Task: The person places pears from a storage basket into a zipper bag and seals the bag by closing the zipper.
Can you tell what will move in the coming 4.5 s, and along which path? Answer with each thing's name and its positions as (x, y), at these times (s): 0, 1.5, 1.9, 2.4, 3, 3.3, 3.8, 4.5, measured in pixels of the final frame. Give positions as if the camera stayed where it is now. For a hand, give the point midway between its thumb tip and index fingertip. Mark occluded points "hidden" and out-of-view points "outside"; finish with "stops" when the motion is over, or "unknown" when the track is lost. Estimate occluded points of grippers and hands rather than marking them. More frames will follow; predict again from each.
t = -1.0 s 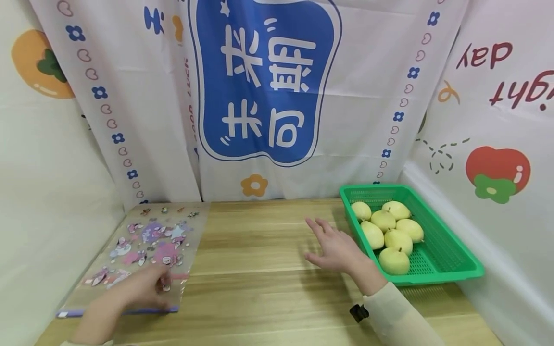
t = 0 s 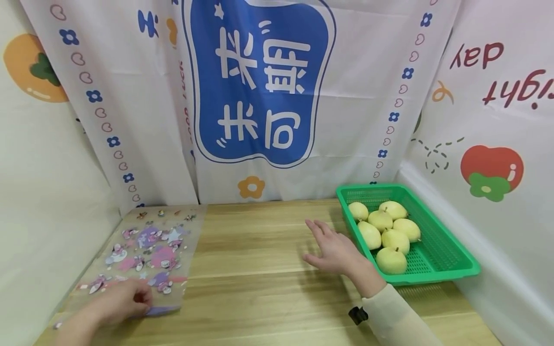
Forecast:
clear zipper bag with purple zipper: (140, 259) (242, 253) (252, 249) (259, 253) (254, 234) (255, 228) (257, 236) (259, 238)
left hand: (145, 304) (256, 208) (260, 203) (267, 217) (241, 204) (224, 206) (244, 203) (255, 203)
right hand: (298, 237) (265, 215) (266, 218) (267, 219) (285, 214) (293, 213) stops

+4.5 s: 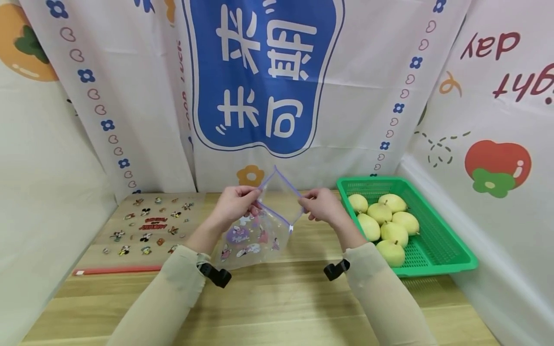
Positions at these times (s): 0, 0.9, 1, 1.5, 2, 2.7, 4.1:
yellow pear: (395, 234) (395, 234) (395, 234) (395, 234) (395, 234) (394, 233) (342, 174)
right hand: (293, 202) (376, 208) (379, 215) (379, 227) (380, 228) (385, 223) (336, 168)

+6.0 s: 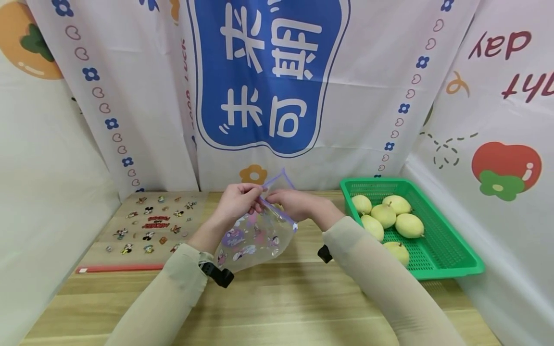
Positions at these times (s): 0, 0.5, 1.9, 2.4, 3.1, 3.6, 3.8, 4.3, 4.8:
yellow pear: (266, 221) (264, 230) (261, 235) stops
yellow pear: (383, 215) (383, 215) (383, 215) (383, 215) (381, 215) (382, 218) (382, 215) (377, 189) (355, 167)
right hand: (262, 212) (260, 213) (351, 196) (370, 210) (373, 215) (371, 217) (371, 214) (369, 186) (347, 169)

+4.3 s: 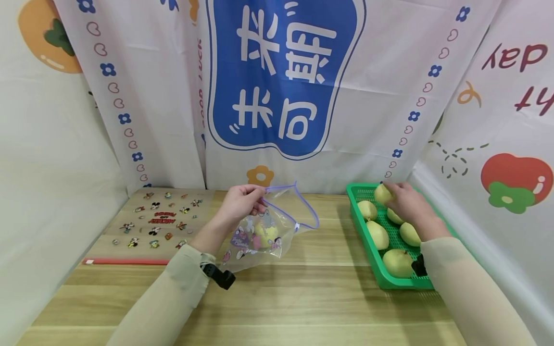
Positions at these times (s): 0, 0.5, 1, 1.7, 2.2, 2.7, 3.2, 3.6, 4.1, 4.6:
clear zipper bag with purple zipper: (266, 227) (266, 228) (266, 228) (265, 231) (261, 226) (262, 220) (259, 218) (260, 217) (262, 221) (262, 222)
yellow pear: (267, 234) (267, 235) (267, 235) (267, 235) (263, 233) (250, 231) (247, 230) stops
yellow pear: (385, 195) (365, 172) (333, 172) (299, 192) (286, 202) (283, 205) (272, 216) (267, 234) stops
left hand: (259, 192) (261, 193) (261, 193) (264, 192) (263, 181) (263, 171) (258, 169) (254, 171) (254, 176) (253, 178)
right hand: (376, 192) (356, 174) (324, 177) (292, 200) (279, 208) (276, 202) (273, 210) (280, 198) (318, 176) (348, 185)

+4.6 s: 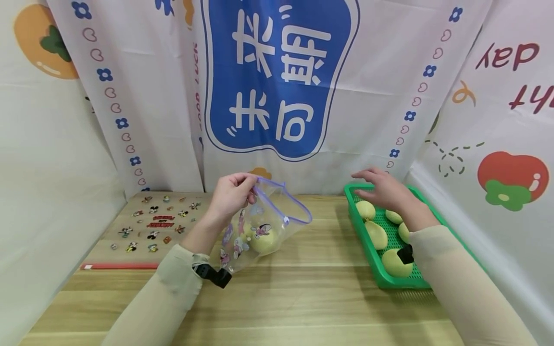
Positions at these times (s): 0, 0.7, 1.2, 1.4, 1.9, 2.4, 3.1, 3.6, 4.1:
yellow pear: (376, 235) (376, 235) (376, 235) (376, 235) (376, 234) (374, 211) (350, 189) (319, 191) (294, 198)
right hand: (346, 185) (364, 222) (363, 227) (364, 230) (368, 228) (368, 206) (347, 184) (315, 188) (289, 196)

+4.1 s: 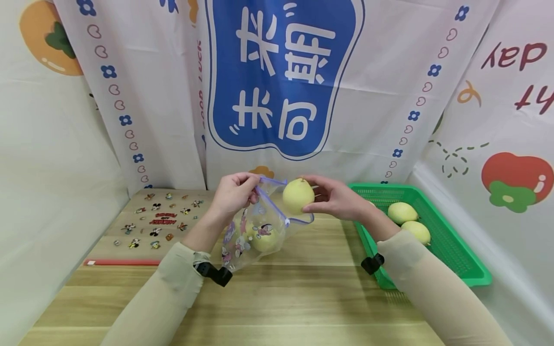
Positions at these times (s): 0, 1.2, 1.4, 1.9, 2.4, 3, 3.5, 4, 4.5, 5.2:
yellow pear: (267, 238) (266, 243) (263, 245) (259, 251) stops
yellow pear: (298, 196) (266, 215) (259, 219) (252, 226) (246, 233) stops
yellow pear: (367, 211) (367, 211) (367, 211) (367, 211) (367, 211) (367, 211) (367, 211) (367, 211) (370, 211) (378, 221)
right hand: (292, 194) (261, 210) (253, 213) (259, 225) (277, 215) (336, 188) (357, 193) (363, 201) (358, 210) (366, 217)

